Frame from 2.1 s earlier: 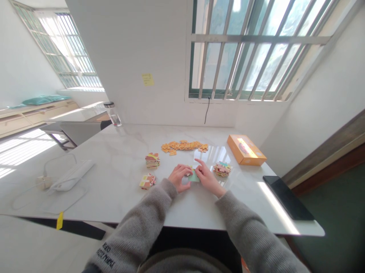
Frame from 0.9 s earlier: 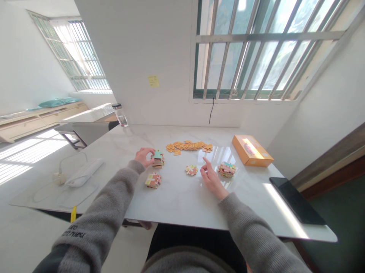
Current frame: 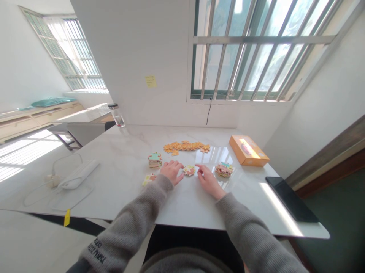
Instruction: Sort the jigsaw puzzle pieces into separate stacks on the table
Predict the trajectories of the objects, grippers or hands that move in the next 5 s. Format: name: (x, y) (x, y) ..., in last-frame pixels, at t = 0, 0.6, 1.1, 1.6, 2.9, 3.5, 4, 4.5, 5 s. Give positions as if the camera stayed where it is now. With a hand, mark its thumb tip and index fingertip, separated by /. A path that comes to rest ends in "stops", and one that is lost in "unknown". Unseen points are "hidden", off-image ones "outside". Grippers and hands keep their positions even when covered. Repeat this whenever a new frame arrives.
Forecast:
yellow and brown puzzle piece: (189, 170) (190, 169) (193, 169) (193, 170) (160, 159) (154, 156) stops
left hand: (183, 173)/(183, 169) (188, 173)/(187, 171) (191, 177)/(191, 171) (192, 178)/(192, 172) (161, 163)/(162, 161) (151, 161)/(152, 158) (175, 166)/(176, 162) (188, 174)/(188, 170) (187, 177)/(190, 169)

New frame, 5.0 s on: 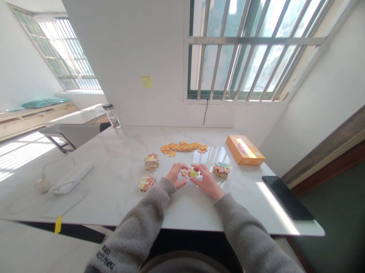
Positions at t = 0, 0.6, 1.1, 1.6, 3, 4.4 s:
pink and lime puzzle piece: (193, 174) (222, 166) (221, 167) (222, 168) (222, 168) hidden
pink and red patterned puzzle piece: hidden (186, 172) (187, 172) (191, 174) (193, 174) (221, 167)
yellow-green puzzle piece: hidden hidden hidden hidden (186, 175) (195, 178)
left hand: (184, 178)/(187, 170) (183, 177)/(186, 169) (184, 176)/(187, 169) (187, 179)/(188, 173) (189, 180)/(190, 175) (191, 182)/(186, 178)
right hand: (192, 178)/(191, 167) (220, 165)/(225, 159) (219, 167)/(219, 162) (197, 180)/(194, 171) (198, 179)/(197, 172) (200, 183)/(197, 175)

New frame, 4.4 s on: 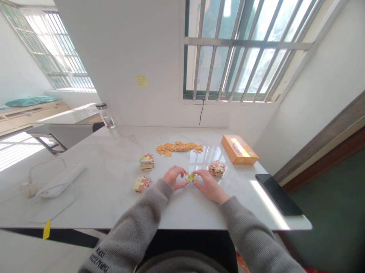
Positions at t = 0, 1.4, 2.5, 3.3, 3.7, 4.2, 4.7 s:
yellow-green puzzle piece: (190, 178) (173, 166) (147, 158) stops
bunch of orange-backed teal puzzle pieces: (168, 149) (168, 149) (168, 149) (168, 152) (175, 170) (182, 171) (179, 169)
left hand: (187, 182)/(182, 178) (167, 172)/(169, 169) (134, 163)/(134, 162) (131, 161)/(133, 161) (166, 173)/(168, 164) (189, 185)/(183, 164) (181, 174)/(180, 166)
right hand: (195, 183)/(192, 175) (197, 178)/(195, 170) (177, 173)/(172, 169) (161, 157)/(160, 153) (170, 178)/(165, 174) (185, 164)/(181, 160) (186, 165)/(181, 163)

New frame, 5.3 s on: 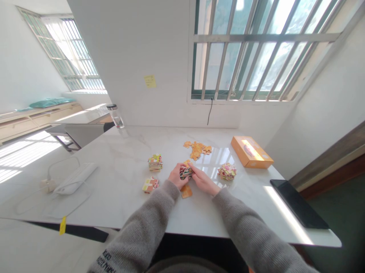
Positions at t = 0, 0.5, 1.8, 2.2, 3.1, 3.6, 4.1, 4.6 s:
bunch of orange-backed teal puzzle pieces: (185, 172) (182, 170) (189, 170) (191, 175) (191, 175) (192, 177) (193, 178) (194, 180)
left hand: (188, 178)/(186, 168) (182, 172)/(182, 161) (190, 171)/(188, 161) (193, 183)/(192, 166) (194, 183)/(189, 164) (194, 182)/(191, 168) (197, 183)/(195, 167) (197, 191)/(194, 167)
right hand: (192, 174)/(186, 164) (185, 198)/(187, 188) (194, 172)/(192, 160) (195, 178)/(188, 168) (193, 179)/(190, 169) (194, 174)/(191, 167) (194, 172)/(191, 163) (197, 167)/(194, 158)

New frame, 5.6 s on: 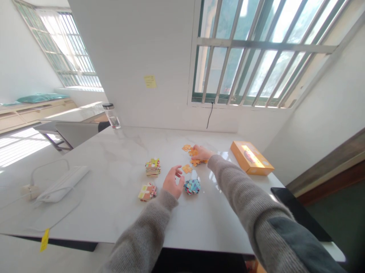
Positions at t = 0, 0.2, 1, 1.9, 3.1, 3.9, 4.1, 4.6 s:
bunch of orange-backed blue puzzle pieces: (196, 157) (195, 159) (187, 171) (192, 211) (197, 176) (191, 178) (191, 180) (192, 181)
small bunch of orange-backed multicolored puzzle pieces: (221, 166) (221, 166) (221, 166) (221, 166) (221, 166) (221, 166) (213, 163) (206, 160)
left hand: (182, 177)/(181, 167) (182, 177)/(182, 169) (191, 179)/(183, 162) (192, 220)/(193, 207) (195, 193)/(189, 169) (199, 191)/(189, 171) (197, 191)/(186, 168) (177, 170)/(177, 166)
right hand: (192, 159)/(193, 149) (192, 161)/(189, 147) (188, 174)/(185, 155) (196, 210)/(190, 196) (200, 176)/(195, 169) (196, 178)/(192, 170) (204, 167)/(200, 159) (200, 160)/(201, 157)

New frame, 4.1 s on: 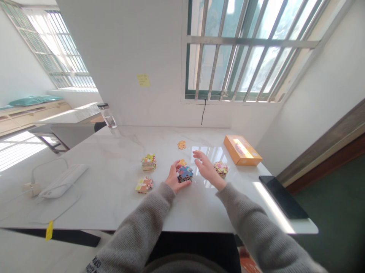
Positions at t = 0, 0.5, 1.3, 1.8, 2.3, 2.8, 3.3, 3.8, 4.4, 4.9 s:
small bunch of orange-backed multicolored puzzle pieces: (197, 153) (197, 153) (182, 160) (182, 158) (181, 146) (181, 149) (177, 150) (178, 167) (183, 201) (186, 201)
left hand: (190, 182)/(179, 161) (170, 163)/(171, 159) (171, 164)/(169, 161) (170, 163)/(169, 161) (170, 164)/(171, 161) (171, 164)/(172, 161) (171, 164)/(169, 159) (177, 172)/(175, 161) (178, 203)/(186, 201) (183, 207)/(183, 196)
right hand: (196, 159)/(192, 152) (194, 154)/(195, 152) (184, 161)/(180, 160) (183, 162)/(183, 159) (179, 148)/(178, 141) (180, 154)/(180, 148) (179, 153)/(174, 147) (184, 171)/(173, 159) (195, 200)/(188, 198) (193, 204)/(192, 200)

